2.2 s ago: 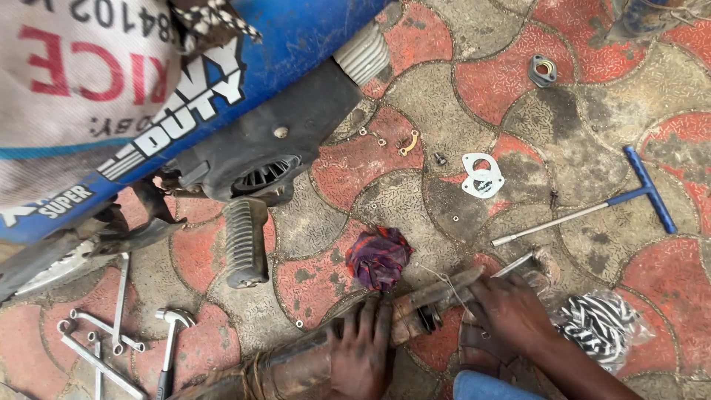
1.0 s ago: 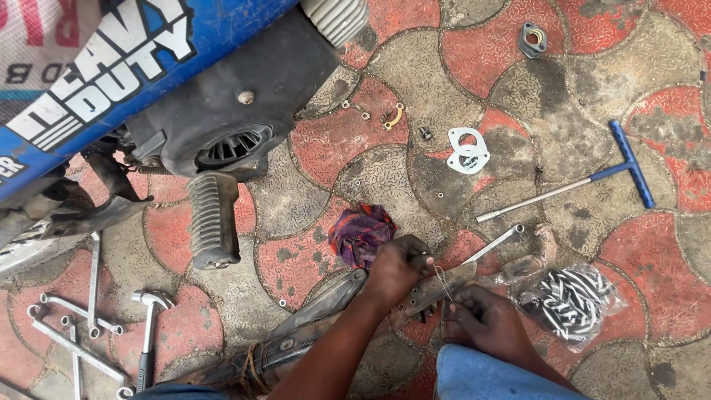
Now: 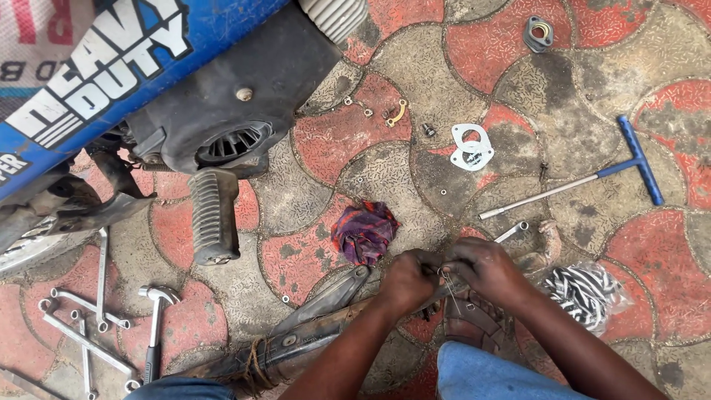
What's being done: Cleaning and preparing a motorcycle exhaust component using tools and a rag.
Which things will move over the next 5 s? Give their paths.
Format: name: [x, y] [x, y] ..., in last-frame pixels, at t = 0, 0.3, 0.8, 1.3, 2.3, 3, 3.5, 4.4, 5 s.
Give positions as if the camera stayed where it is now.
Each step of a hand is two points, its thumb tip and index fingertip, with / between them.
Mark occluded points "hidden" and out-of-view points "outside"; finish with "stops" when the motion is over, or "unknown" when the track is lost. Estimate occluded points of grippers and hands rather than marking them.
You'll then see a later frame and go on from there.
rusty muffler with perforated heat shield: [317, 333] [317, 333] [317, 333] [317, 333] [317, 333] [317, 333] [317, 333] [317, 333] [337, 320]
thin bent wire: [448, 283] [445, 286] [445, 266] [439, 264] [442, 257] [450, 269] hidden hidden hidden
curved exhaust header pipe with flange: [533, 262] [533, 262] [533, 262] [533, 262] [533, 262] [533, 262] [533, 262] [533, 262] [542, 247]
left hand: [435, 276]/[442, 267] [434, 270]/[438, 267] [441, 264]/[434, 266] [420, 275]/[419, 277] [436, 258]/[439, 248] [449, 255]/[435, 259] [455, 261]/[452, 259] [353, 206]/[341, 174] [390, 323]/[396, 267]
right hand: [448, 264]/[446, 262] [457, 276]/[444, 267] [448, 265]/[436, 260] [452, 265]/[448, 266] [459, 289]/[471, 275] [494, 326]/[493, 314] [488, 317]/[478, 299] [487, 272]/[486, 261] [475, 281]/[471, 261]

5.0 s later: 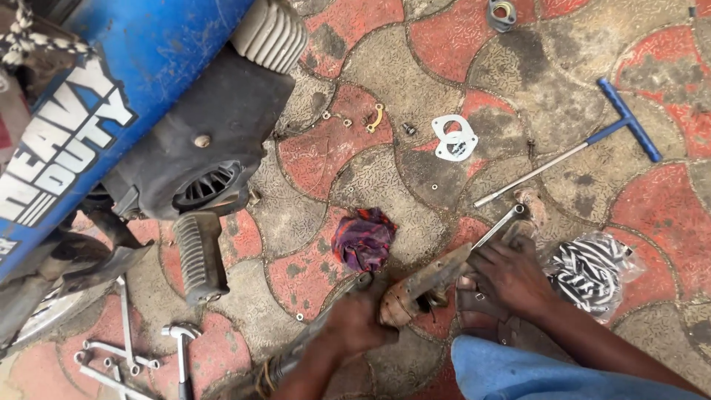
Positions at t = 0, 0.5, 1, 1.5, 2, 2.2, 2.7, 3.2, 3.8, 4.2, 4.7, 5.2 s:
rusty muffler with perforated heat shield: [339, 339] [296, 301] [303, 300] [316, 295] [296, 306] [293, 311] [296, 309] [296, 309] [329, 281] [315, 303] [313, 286] [300, 286]
curved exhaust header pipe with flange: [505, 244] [471, 244] [483, 216] [479, 175] [495, 191] stops
black oval gasket: hidden [393, 295] [393, 295] [393, 295] [393, 295] [388, 297] [390, 298] [379, 299] [401, 151] [526, 93] [539, 97] [539, 97]
left hand: [390, 335]/[390, 276] [337, 277]/[323, 223] [341, 281]/[325, 227] [355, 281]/[333, 237] [364, 278]/[326, 235] [363, 281]/[323, 233] [394, 299]/[387, 278] [371, 291]/[374, 291] [336, 278]/[315, 246] [358, 290]/[330, 244] [326, 296]/[307, 242] [313, 309]/[290, 243]
right hand: [475, 277]/[468, 257] [465, 258]/[456, 230] [474, 231]/[473, 208] [475, 190]/[465, 171] [413, 306]/[409, 285] [395, 320]/[392, 275] [425, 299]/[400, 293] [414, 295]/[411, 296] [429, 159]/[422, 163] [542, 96]/[540, 100] [377, 261]/[362, 243] [361, 292]/[338, 262]

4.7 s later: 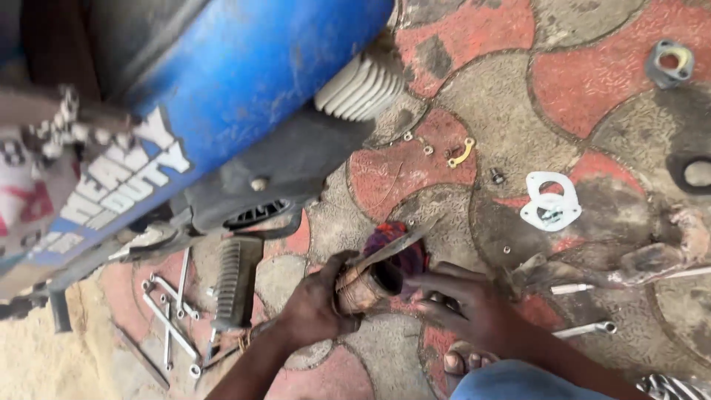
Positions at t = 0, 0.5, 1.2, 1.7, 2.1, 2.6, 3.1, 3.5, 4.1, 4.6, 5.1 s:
rusty muffler with perforated heat shield: [350, 294] [337, 292] [302, 323] [344, 290] [337, 308] [295, 350] [289, 359] [287, 341] [301, 330] [302, 322] [306, 321]
purple and red rag: [397, 247] [397, 247] [421, 286] [366, 310] [365, 349] [469, 339] [438, 326] [322, 356] [365, 343] [441, 398] [339, 322]
left hand: [356, 321]/[354, 256] [339, 332]/[336, 256] [306, 376]/[298, 295] [362, 340]/[330, 266] [353, 372]/[339, 290] outside/[285, 327] outside/[284, 328] [311, 397]/[297, 313] [319, 387]/[300, 308] [312, 389]/[297, 304] [310, 385]/[296, 296]
right hand: [420, 306]/[410, 281] [393, 335]/[378, 297] [420, 287]/[419, 270] [384, 328]/[371, 282] [394, 359]/[380, 346] [465, 347]/[462, 321] [449, 342]/[427, 302] [376, 349]/outside [397, 364]/[345, 317] outside/[419, 390] [346, 362]/[323, 345]

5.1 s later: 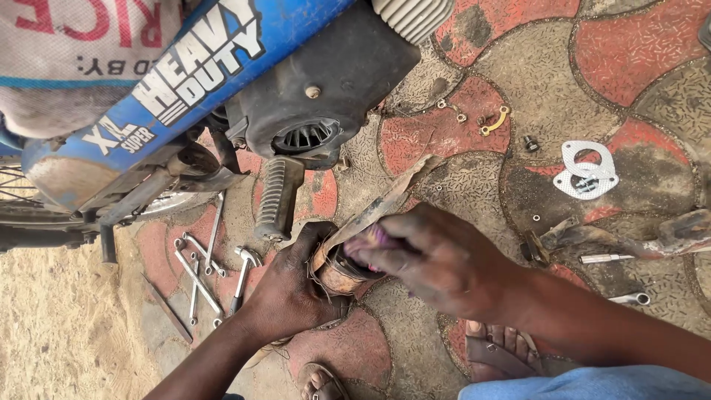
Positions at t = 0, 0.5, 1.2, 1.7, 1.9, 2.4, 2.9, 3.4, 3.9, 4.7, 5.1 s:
rusty muffler with perforated heat shield: [337, 270] [344, 263] [348, 268] [346, 266] [343, 265] [321, 314] [311, 315] [327, 283] [352, 251] [327, 278] [327, 278]
purple and red rag: [378, 242] [443, 285] [408, 277] [399, 255] [404, 255] [479, 270] [472, 277] [467, 282] [472, 265] [501, 149] [528, 135]
left hand: [346, 306]/[336, 230] [350, 298]/[340, 226] [350, 303]/[345, 236] [351, 299]/[346, 227] [348, 303]/[342, 229] [320, 340]/[327, 263] [312, 348]/[326, 268] [338, 322]/[340, 248] [415, 241]/[399, 194] [473, 66]/[480, 66] [489, 133]/[482, 114]
right hand: [385, 269]/[368, 247] [421, 261]/[407, 230] [427, 303]/[406, 276] [408, 283]/[387, 266] [416, 296]/[388, 268] [472, 289]/[459, 263] [479, 301]/[460, 268] [477, 306]/[464, 279] [488, 281]/[480, 262] [624, 138]/[502, 116] [685, 103]/[527, 92]

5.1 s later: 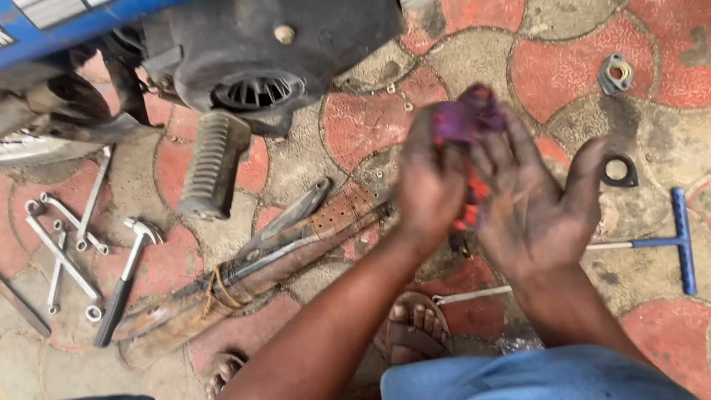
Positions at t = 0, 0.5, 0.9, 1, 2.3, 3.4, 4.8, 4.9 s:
curved exhaust header pipe with flange: [535, 240] [531, 234] [519, 230] [522, 229] [515, 267] [523, 255] [499, 263] [502, 263]
sooty dark oval gasket: hidden hidden [510, 223] [516, 222] [480, 256] hidden [469, 254] [475, 256]
purple and red rag: [469, 139] [394, 334] [389, 299] stops
left hand: [458, 133]/[452, 112] [387, 338]/[417, 321] [519, 261]/[493, 196] [532, 258]/[514, 206] [501, 275]/[492, 249] [485, 201]/[499, 225] [479, 206]/[459, 226] [469, 195]/[455, 218]
right hand: [625, 136]/[508, 99] [498, 249]/[491, 210] [530, 237]/[522, 207] [536, 239]/[527, 210] [513, 282]/[517, 252] [513, 258]/[533, 240] [492, 272]/[491, 260] [499, 274]/[496, 261]

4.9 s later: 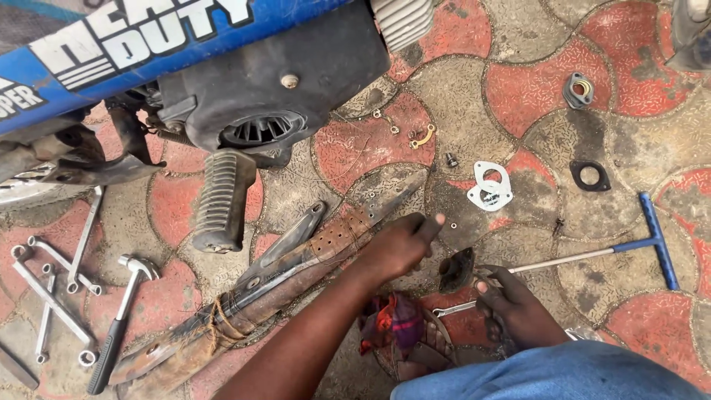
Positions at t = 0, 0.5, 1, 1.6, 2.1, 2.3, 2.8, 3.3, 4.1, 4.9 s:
curved exhaust header pipe with flange: [480, 276] [543, 287] [566, 285] [577, 298] [554, 277] [533, 275] [505, 261] [455, 231] outside outside
sooty dark oval gasket: [455, 270] [465, 258] [557, 226] [557, 226] [557, 226] [557, 226] [557, 226] hidden hidden hidden
purple and red rag: [391, 324] [391, 324] [405, 338] [408, 312] [479, 320] [467, 314] [449, 323] [418, 277] hidden [386, 257]
left hand: [441, 215]/[432, 236] [472, 295]/[467, 272] [421, 336]/[433, 300] [442, 270]/[437, 280] [521, 289]/[508, 293] [499, 266]/[475, 296] [487, 295]/[475, 282] [414, 242]/[413, 222] outside/[355, 363] outside
right hand: [478, 287]/[476, 273] [558, 304]/[541, 271] [582, 299]/[563, 267] [567, 293]/[545, 277] [528, 283]/[527, 223] [520, 269]/[508, 224] [497, 258]/[486, 213] [393, 292]/[379, 273] outside [374, 280]/[366, 244]

